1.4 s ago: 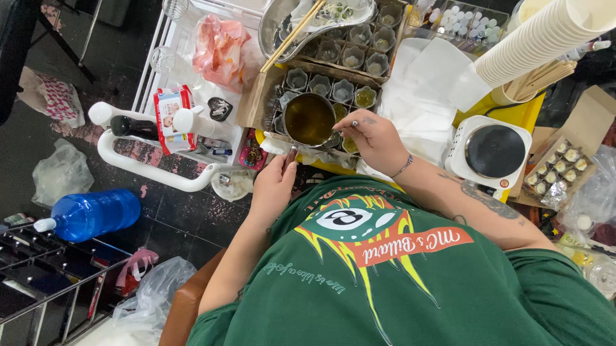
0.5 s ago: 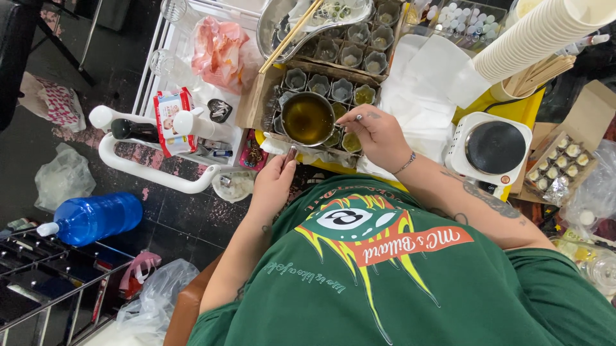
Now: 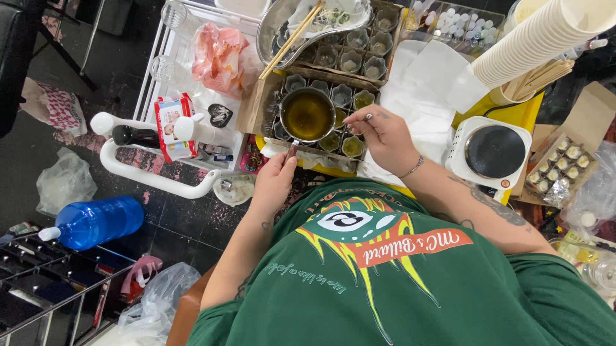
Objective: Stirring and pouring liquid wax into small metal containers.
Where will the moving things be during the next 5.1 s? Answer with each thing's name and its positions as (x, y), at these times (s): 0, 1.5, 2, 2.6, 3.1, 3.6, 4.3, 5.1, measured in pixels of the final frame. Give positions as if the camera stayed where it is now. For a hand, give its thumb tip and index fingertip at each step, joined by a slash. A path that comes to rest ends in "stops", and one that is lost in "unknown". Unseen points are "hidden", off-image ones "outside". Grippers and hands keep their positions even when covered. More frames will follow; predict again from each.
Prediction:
small metal saucepan with brown handle: (307, 115) (320, 78) (322, 76) (322, 75) (322, 75) (324, 77) (309, 87) (284, 107)
thin metal stirring rod: (356, 122) (361, 77) (362, 77) (362, 77) (365, 77) (365, 77) (380, 75) (337, 98)
left hand: (293, 159)/(298, 156) (313, 124)/(311, 125) (314, 122)/(312, 122) (314, 122)/(311, 121) (313, 122)/(311, 122) (313, 122)/(312, 123) (298, 132)/(304, 133) (283, 150)/(285, 151)
right hand: (359, 122)/(350, 121) (360, 77)/(353, 78) (361, 77)/(354, 78) (363, 76)/(355, 78) (366, 76)/(357, 76) (366, 76)/(358, 76) (376, 72)/(369, 75) (339, 100)/(331, 99)

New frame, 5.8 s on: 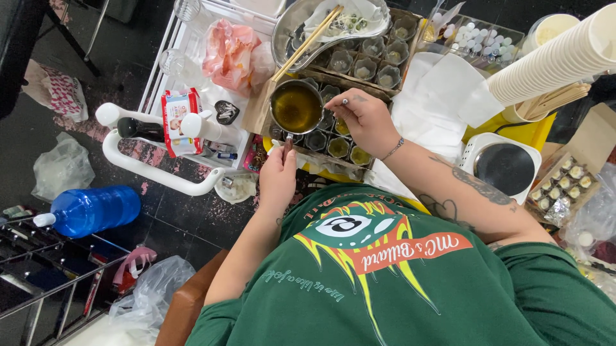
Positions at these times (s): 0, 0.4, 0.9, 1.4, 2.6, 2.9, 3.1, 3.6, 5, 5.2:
small metal saucepan with brown handle: (296, 108) (297, 107) (299, 105) (299, 105) (300, 104) (297, 105) (296, 105) (295, 117) (301, 127) (301, 127)
thin metal stirring rod: (335, 106) (334, 106) (334, 106) (334, 106) (337, 105) (344, 102) (354, 103) (362, 113) (334, 131) (335, 131)
left hand: (293, 151)/(294, 155) (293, 150)/(294, 155) (296, 150)/(294, 151) (295, 150)/(293, 151) (295, 149)/(293, 150) (292, 149)/(293, 148) (289, 149)/(293, 149) (286, 160)/(291, 162) (290, 171)/(290, 166) (289, 171)/(291, 167)
right hand: (338, 110)/(330, 106) (336, 111)/(329, 106) (338, 112)/(329, 106) (338, 112)/(329, 106) (344, 109)/(332, 106) (347, 104)/(339, 102) (352, 102)/(346, 103) (356, 114)/(351, 113) (337, 133)/(329, 131) (336, 134)/(329, 131)

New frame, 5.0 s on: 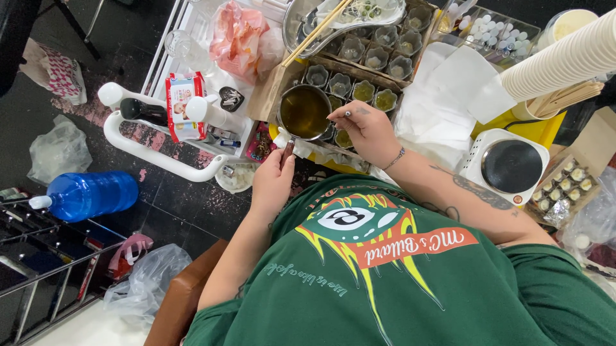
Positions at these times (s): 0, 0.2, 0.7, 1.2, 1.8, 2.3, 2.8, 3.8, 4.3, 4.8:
small metal saucepan with brown handle: (305, 112) (305, 112) (305, 112) (305, 112) (305, 112) (305, 112) (304, 108) (310, 84) (306, 80) (310, 77)
thin metal stirring rod: (339, 117) (340, 117) (341, 116) (342, 115) (342, 113) (343, 113) (355, 103) (367, 70) (352, 70) (351, 69)
left hand: (292, 157)/(292, 153) (291, 157)/(292, 154) (292, 157)/(292, 151) (292, 158)/(292, 153) (291, 157)/(291, 151) (291, 157)/(291, 152) (289, 152)/(294, 152) (308, 130)/(308, 133) (310, 127)/(310, 129) (314, 125)/(312, 126)
right hand: (342, 120)/(333, 117) (341, 121)/(333, 117) (341, 119)/(334, 116) (341, 119)/(335, 115) (342, 117)/(335, 113) (345, 117)/(336, 113) (353, 103)/(348, 102) (364, 68)/(358, 68) (351, 71)/(347, 70) (351, 70)/(345, 69)

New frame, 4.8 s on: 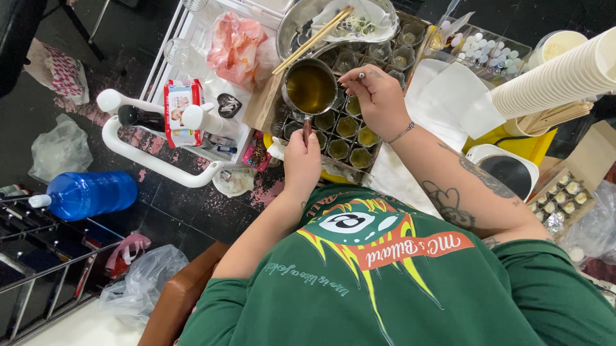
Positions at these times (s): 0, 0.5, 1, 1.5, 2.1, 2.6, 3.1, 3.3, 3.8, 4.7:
small metal saucepan with brown handle: (310, 87) (312, 86) (312, 86) (312, 84) (313, 85) (312, 87) (298, 92) (294, 96) (289, 103) (285, 98)
thin metal stirring rod: (351, 81) (352, 82) (352, 82) (352, 82) (351, 82) (354, 82) (370, 92) (377, 94) (378, 98) (324, 97)
left hand: (313, 134)/(311, 135) (315, 133)/(313, 133) (315, 133)/(312, 133) (316, 133)/(312, 132) (316, 133)/(312, 132) (314, 133)/(311, 132) (293, 137)/(299, 136) (287, 141)/(295, 139) (284, 148)/(291, 146) (285, 145)/(286, 142)
right hand: (351, 82)/(345, 81) (351, 82)/(346, 81) (351, 82)/(347, 81) (351, 82)/(346, 82) (350, 83)/(346, 81) (353, 82)/(348, 82) (368, 90)/(362, 88) (373, 91)/(368, 90) (372, 95)/(366, 95) (326, 101)/(319, 96)

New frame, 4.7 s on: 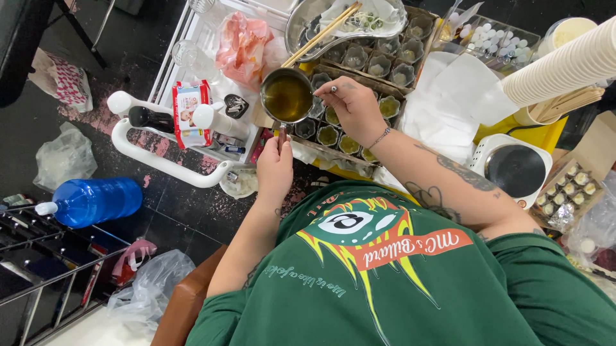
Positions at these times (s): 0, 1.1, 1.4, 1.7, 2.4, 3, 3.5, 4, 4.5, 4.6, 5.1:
small metal saucepan with brown handle: (287, 96) (290, 97) (290, 97) (290, 97) (291, 97) (291, 97) (281, 100) (286, 115) stops
thin metal stirring rod: (325, 93) (325, 96) (324, 97) (325, 96) (326, 97) (329, 95) (343, 99) (323, 121) stops
left hand: (287, 143)/(289, 139) (290, 143)/(289, 142) (290, 143)/(288, 141) (290, 142)/(289, 140) (291, 143)/(289, 143) (290, 143)/(288, 140) (278, 147)/(282, 143) (281, 162)/(285, 158) stops
right hand: (328, 97)/(320, 93) (330, 99)/(321, 97) (327, 102)/(320, 97) (327, 100)/(321, 95) (327, 102)/(321, 97) (330, 98)/(324, 95) (341, 99)/(335, 98) (323, 125)/(319, 121) stops

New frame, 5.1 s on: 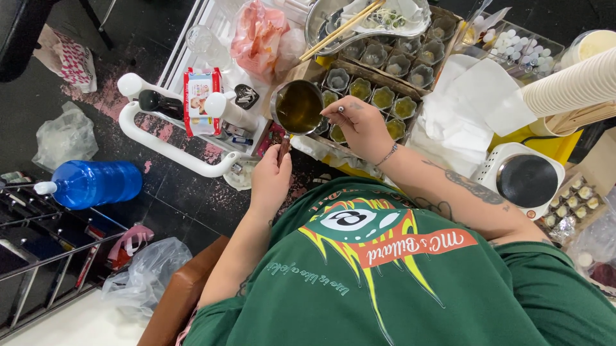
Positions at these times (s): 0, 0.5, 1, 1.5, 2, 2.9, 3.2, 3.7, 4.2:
small metal saucepan with brown handle: (297, 108) (299, 107) (299, 107) (298, 106) (294, 105) (297, 107) (297, 107) (292, 102) (292, 94)
thin metal stirring rod: (331, 112) (334, 112) (334, 112) (337, 110) (337, 110) (334, 112) (338, 109) (360, 112) (379, 105)
left hand: (288, 154)/(288, 151) (288, 154)/(288, 147) (288, 153)/(288, 148) (289, 154)/(290, 149) (286, 153)/(288, 148) (287, 155)/(289, 149) (288, 154)/(289, 149) (286, 149)/(289, 144) (290, 140)/(290, 135)
right hand: (332, 118)/(327, 112) (334, 116)/(328, 111) (335, 116)/(328, 110) (337, 113)/(331, 109) (338, 113)/(333, 109) (334, 115)/(329, 111) (337, 113)/(332, 109) (357, 112)/(353, 109) (373, 105)/(368, 104)

